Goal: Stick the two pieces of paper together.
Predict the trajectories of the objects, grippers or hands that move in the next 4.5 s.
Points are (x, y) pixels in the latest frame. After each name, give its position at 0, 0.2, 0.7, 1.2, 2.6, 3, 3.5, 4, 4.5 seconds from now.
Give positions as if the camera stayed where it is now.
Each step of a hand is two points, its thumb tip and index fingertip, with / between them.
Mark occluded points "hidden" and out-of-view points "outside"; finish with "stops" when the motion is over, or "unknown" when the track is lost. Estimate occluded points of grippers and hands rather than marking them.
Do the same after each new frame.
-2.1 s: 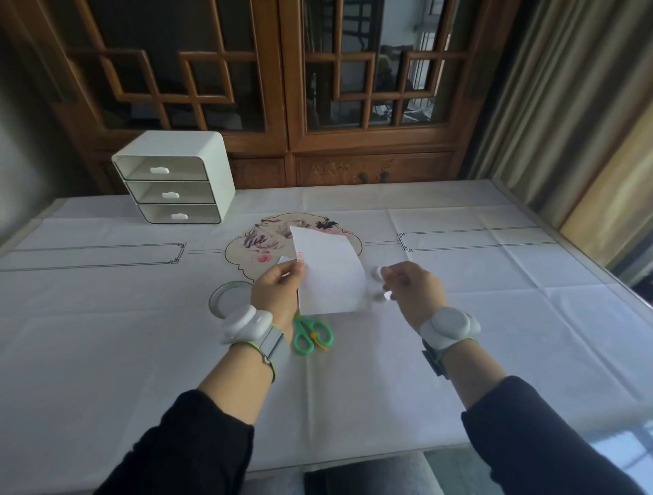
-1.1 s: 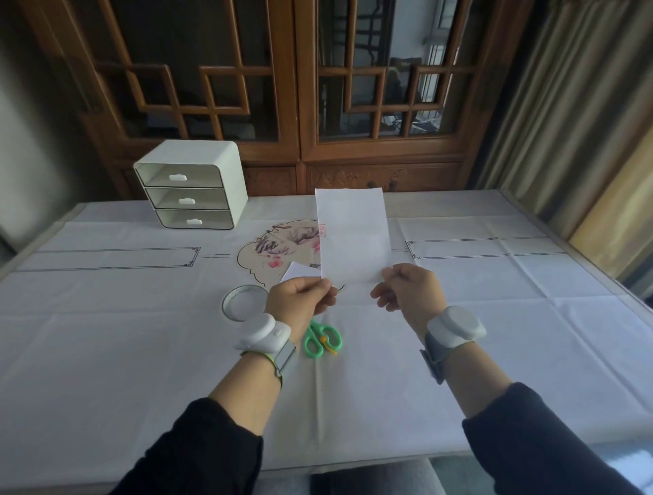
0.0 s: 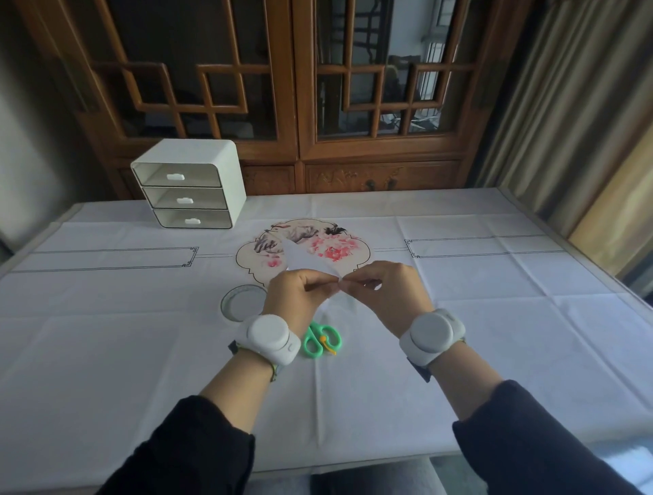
white paper sheet with tape: (308, 261) (306, 261) (333, 257) (344, 251) (375, 299) (384, 310) (361, 305) stops
white paper sheet: (297, 269) (297, 269) (297, 269) (297, 269) (297, 269) (297, 269) (297, 269) (290, 281) (288, 279)
white tape backing strip: hidden hidden (349, 279) (402, 265) (419, 272) (422, 274) (419, 268) stops
left hand: (340, 282)/(345, 281) (342, 283)/(343, 281) (337, 285)/(341, 283) (317, 273)/(323, 274) (351, 323)/(356, 327) (347, 338)/(357, 348) (306, 302)/(312, 303) (262, 287)/(273, 281) (256, 288)/(266, 282)
right hand: (342, 281)/(342, 282) (346, 282)/(342, 284) (358, 278)/(356, 283) (432, 263)/(426, 267) (422, 295)/(407, 288) (417, 296)/(409, 291) (367, 283)/(361, 276) (310, 287)/(321, 268) (307, 287)/(331, 262)

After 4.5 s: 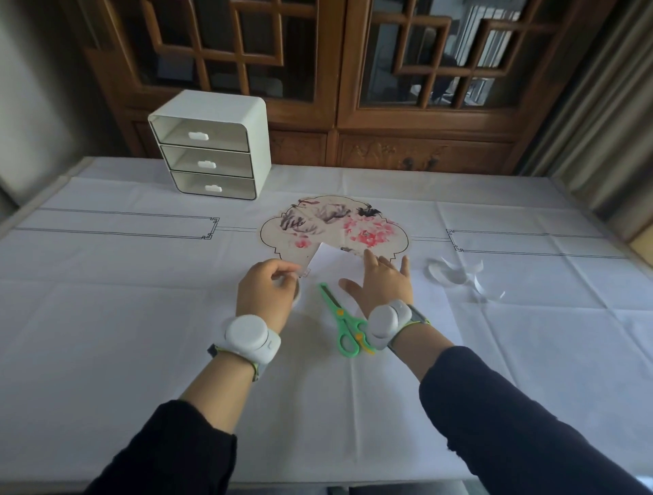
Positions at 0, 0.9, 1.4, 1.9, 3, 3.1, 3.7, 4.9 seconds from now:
white paper sheet: (333, 270) (366, 245) (490, 300) (446, 292) (460, 319) (460, 325) (437, 304) (426, 310)
left hand: (288, 273)/(299, 267) (302, 273)/(306, 263) (371, 249)/(382, 270) (362, 267)/(365, 282) (393, 289)/(397, 295) (390, 294)/(395, 302) (377, 280)/(381, 289) (381, 287)/(379, 288)
right hand: (341, 274)/(368, 248) (381, 217)/(384, 193) (448, 241)/(454, 244) (459, 288)/(456, 272) (449, 282)/(452, 297) (449, 285)/(453, 303) (438, 269)/(443, 285) (439, 277)/(445, 290)

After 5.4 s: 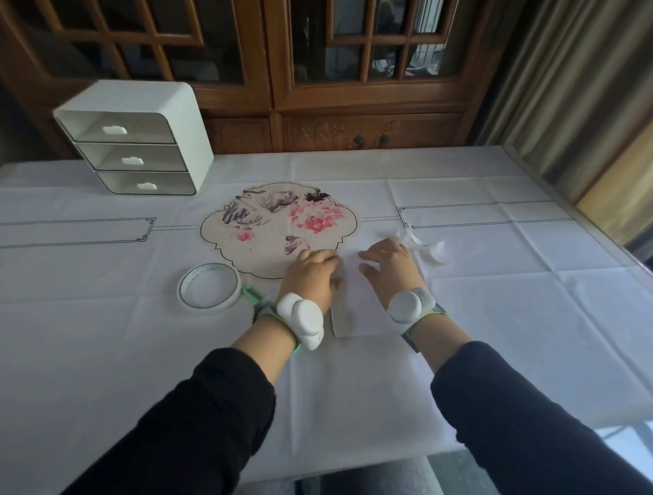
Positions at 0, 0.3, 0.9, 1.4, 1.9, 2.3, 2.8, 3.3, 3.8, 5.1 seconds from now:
white paper sheet: (358, 296) (355, 296) (355, 296) (355, 296) (355, 296) (360, 288) (364, 303) (346, 295) (344, 261) (346, 267)
left hand: (336, 277)/(338, 256) (349, 292)/(337, 257) (344, 318)/(333, 266) (341, 322)/(332, 266) (331, 280)/(314, 250) (341, 271)/(327, 242) (340, 254)/(332, 275) (306, 244)/(299, 276) (340, 282)/(331, 296) (255, 280)/(260, 279)
right hand: (365, 261)/(360, 250) (358, 273)/(362, 251) (348, 306)/(368, 262) (365, 287)/(370, 255) (363, 271)/(370, 242) (353, 277)/(383, 233) (372, 246)/(378, 260) (359, 265)/(374, 280) (377, 258)/(376, 280) (379, 278)/(383, 272)

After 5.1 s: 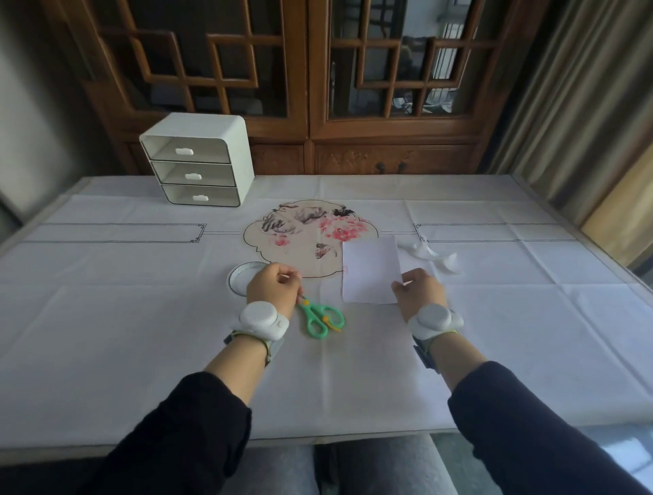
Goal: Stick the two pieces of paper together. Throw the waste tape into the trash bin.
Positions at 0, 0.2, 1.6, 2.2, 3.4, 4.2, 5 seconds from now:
white tape backing strip: (423, 249) (423, 249) (432, 255) (366, 243) outside hidden hidden
curled white tape backing strip: (447, 262) (447, 262) (462, 251) (385, 248) outside hidden hidden
left hand: (294, 274)/(299, 274) (298, 276)/(301, 272) (424, 258)/(428, 257) (372, 252)/(369, 252) outside outside outside
right hand: (399, 281)/(402, 277) (396, 285)/(408, 274) (468, 252)/(464, 259) (391, 246)/(390, 243) outside outside outside

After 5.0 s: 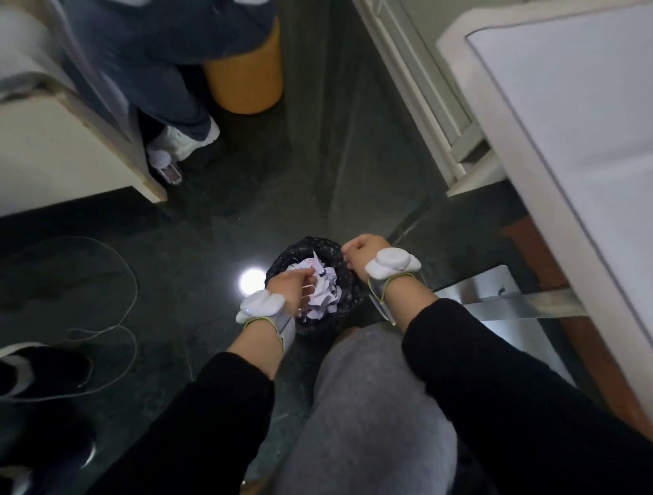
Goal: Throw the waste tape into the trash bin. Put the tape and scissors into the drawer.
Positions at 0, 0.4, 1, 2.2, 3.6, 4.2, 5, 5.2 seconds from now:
left hand: (310, 273)/(317, 274) (369, 225)/(389, 259) outside outside outside outside outside outside
right hand: (347, 249)/(343, 250) (433, 217)/(419, 252) outside outside outside outside outside outside

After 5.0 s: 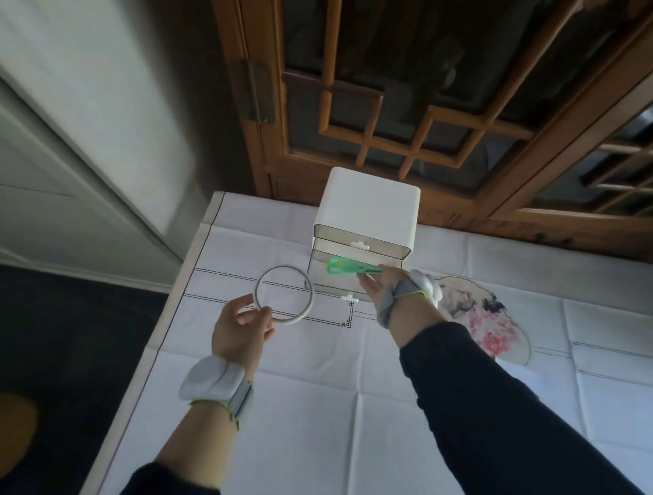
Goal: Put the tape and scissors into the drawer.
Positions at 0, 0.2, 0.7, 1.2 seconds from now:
white tape roll: (284, 294) (293, 298) (344, 280) (366, 269)
left hand: (267, 306)/(257, 296) (274, 305)/(266, 298) (326, 282)/(317, 273) (351, 266)/(338, 257)
right hand: (382, 272)/(369, 261) (374, 268)/(371, 266) (387, 270)/(378, 267) (426, 293)/(424, 286)

